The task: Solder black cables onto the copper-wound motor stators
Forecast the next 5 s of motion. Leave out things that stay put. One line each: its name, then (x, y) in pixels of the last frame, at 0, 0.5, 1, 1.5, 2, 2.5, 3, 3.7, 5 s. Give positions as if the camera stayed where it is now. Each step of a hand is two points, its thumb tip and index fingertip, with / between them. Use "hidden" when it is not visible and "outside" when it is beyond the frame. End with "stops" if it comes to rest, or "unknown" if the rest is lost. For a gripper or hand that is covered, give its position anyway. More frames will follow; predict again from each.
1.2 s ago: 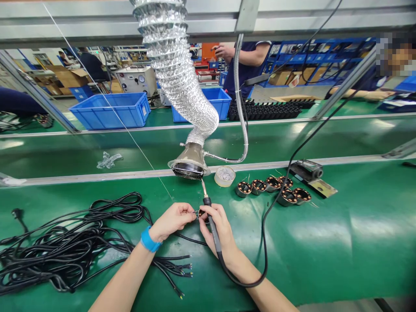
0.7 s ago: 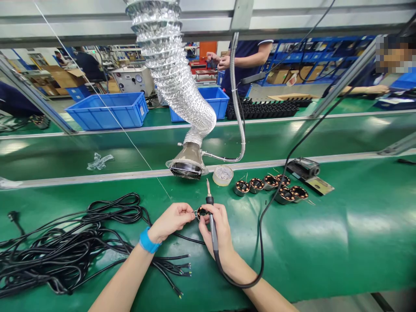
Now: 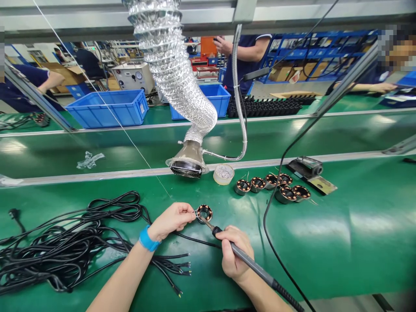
soldering iron: (239, 252) (236, 251) (238, 248) (239, 248) (240, 246) (241, 246) (241, 246) (215, 225) (240, 229)
copper-wound motor stator: (204, 214) (204, 214) (204, 214) (204, 214) (204, 214) (204, 214) (204, 214) (199, 224) (186, 195)
copper-wound motor stator: (242, 186) (242, 186) (242, 186) (242, 186) (242, 186) (242, 186) (242, 186) (242, 186) (224, 218)
black power cable: (187, 216) (187, 216) (187, 215) (188, 215) (187, 213) (189, 213) (190, 211) (189, 220) (177, 208)
left hand: (199, 216)/(194, 218) (199, 215)/(194, 218) (198, 214)/(193, 217) (198, 214)/(193, 218) (197, 216)/(191, 218) (200, 210)/(197, 217) (198, 203)/(194, 212) (202, 211)/(201, 219) (209, 221)/(207, 229)
right hand: (225, 238)/(217, 237) (223, 238)/(215, 238) (227, 235)/(219, 233) (226, 235)/(218, 233) (228, 234)/(221, 232) (228, 234)/(221, 231) (227, 230)/(220, 225) (208, 219)/(204, 211) (225, 230)/(227, 216)

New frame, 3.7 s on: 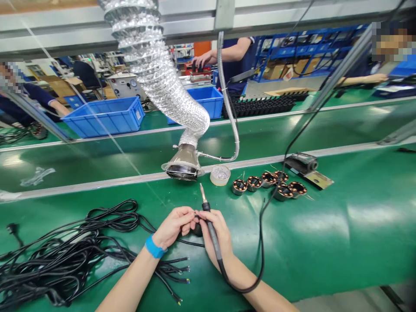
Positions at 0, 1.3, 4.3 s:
soldering iron: (211, 226) (237, 229) (228, 233)
copper-wound motor stator: (197, 226) (183, 197) (183, 197)
copper-wound motor stator: (239, 187) (221, 219) (219, 231)
black power cable: (185, 223) (171, 208) (171, 208)
left hand: (198, 213)/(198, 221) (205, 223)/(204, 231) (211, 218)/(204, 220)
right hand: (204, 221)/(199, 213) (222, 231)/(223, 216) (216, 247)/(215, 226)

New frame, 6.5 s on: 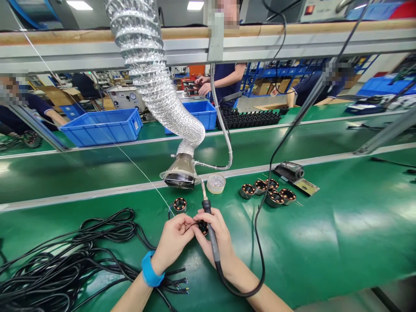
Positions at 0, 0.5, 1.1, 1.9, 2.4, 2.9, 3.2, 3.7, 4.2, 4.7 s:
soldering iron: (211, 226) (212, 225) (208, 228) (228, 236) (226, 235) (229, 236) (229, 236) (228, 236) (210, 231) (206, 230)
left hand: (197, 226)/(196, 227) (197, 225)/(195, 230) (194, 221)/(193, 226) (187, 222)/(186, 227) (189, 222)/(187, 227) (188, 222)/(186, 227) (188, 221)/(186, 227) (188, 221)/(186, 227) (190, 222)/(189, 226) (194, 224)/(193, 230)
right hand: (198, 227)/(196, 217) (203, 222)/(198, 218) (200, 225)/(195, 220) (214, 230)/(207, 229) (213, 229)/(205, 228) (215, 229)/(208, 227) (215, 230)/(208, 228) (215, 230)/(207, 227) (203, 226)/(198, 214) (200, 226)/(194, 214)

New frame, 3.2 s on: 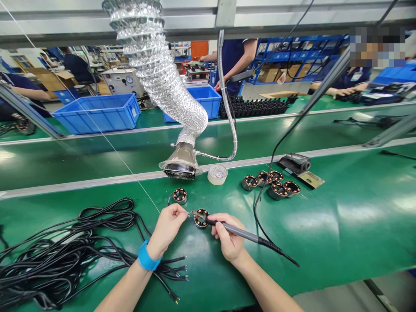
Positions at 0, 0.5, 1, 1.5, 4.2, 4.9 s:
soldering iron: (231, 229) (230, 229) (211, 223) (208, 222) (228, 229) (207, 226)
left hand: (189, 212)/(187, 218) (189, 212)/(187, 218) (190, 213)/(189, 218) (195, 215)/(194, 221) (191, 218)/(190, 221) (197, 218)/(194, 222)
right hand: (217, 222)/(209, 220) (217, 222)/(208, 219) (204, 218)/(199, 206) (201, 218)/(195, 206) (214, 221)/(208, 213) (201, 221)/(193, 209)

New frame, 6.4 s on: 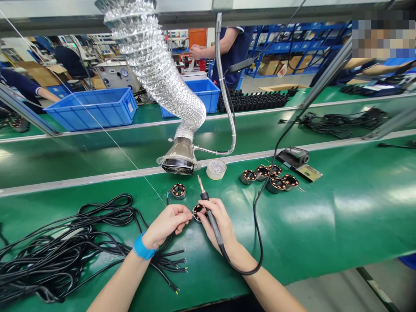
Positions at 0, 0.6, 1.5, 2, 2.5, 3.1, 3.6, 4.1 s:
soldering iron: (211, 218) (241, 240) (212, 219) (242, 244) (238, 246) (240, 242) stops
left hand: (196, 214)/(191, 220) (195, 217)/(190, 222) (196, 220)/(190, 224) (194, 219)/(190, 223) (194, 218)/(191, 223) (194, 219)/(190, 223) (193, 219)/(191, 223) (197, 223)/(191, 224)
right hand: (203, 213)/(199, 202) (227, 227)/(220, 226) (201, 220)/(203, 200) (227, 233)/(220, 230) (222, 236)/(214, 236) (226, 232)/(219, 229) (226, 232)/(218, 229) (224, 228)/(217, 223)

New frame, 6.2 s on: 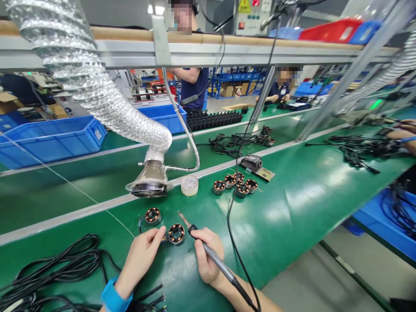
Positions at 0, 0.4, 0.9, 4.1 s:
copper-wound motor stator: (153, 217) (153, 217) (151, 215) (83, 179)
copper-wound motor stator: (176, 234) (176, 234) (168, 228) (96, 178)
black power cable: (140, 228) (140, 228) (141, 226) (46, 201)
black power cable: (160, 238) (161, 242) (155, 237) (68, 198)
left hand: (167, 229)/(164, 245) (174, 238)/(167, 223) (170, 229)/(168, 218) (7, 264)/(22, 241)
right hand: (199, 242)/(192, 236) (202, 244)/(196, 233) (204, 241)/(198, 230) unknown

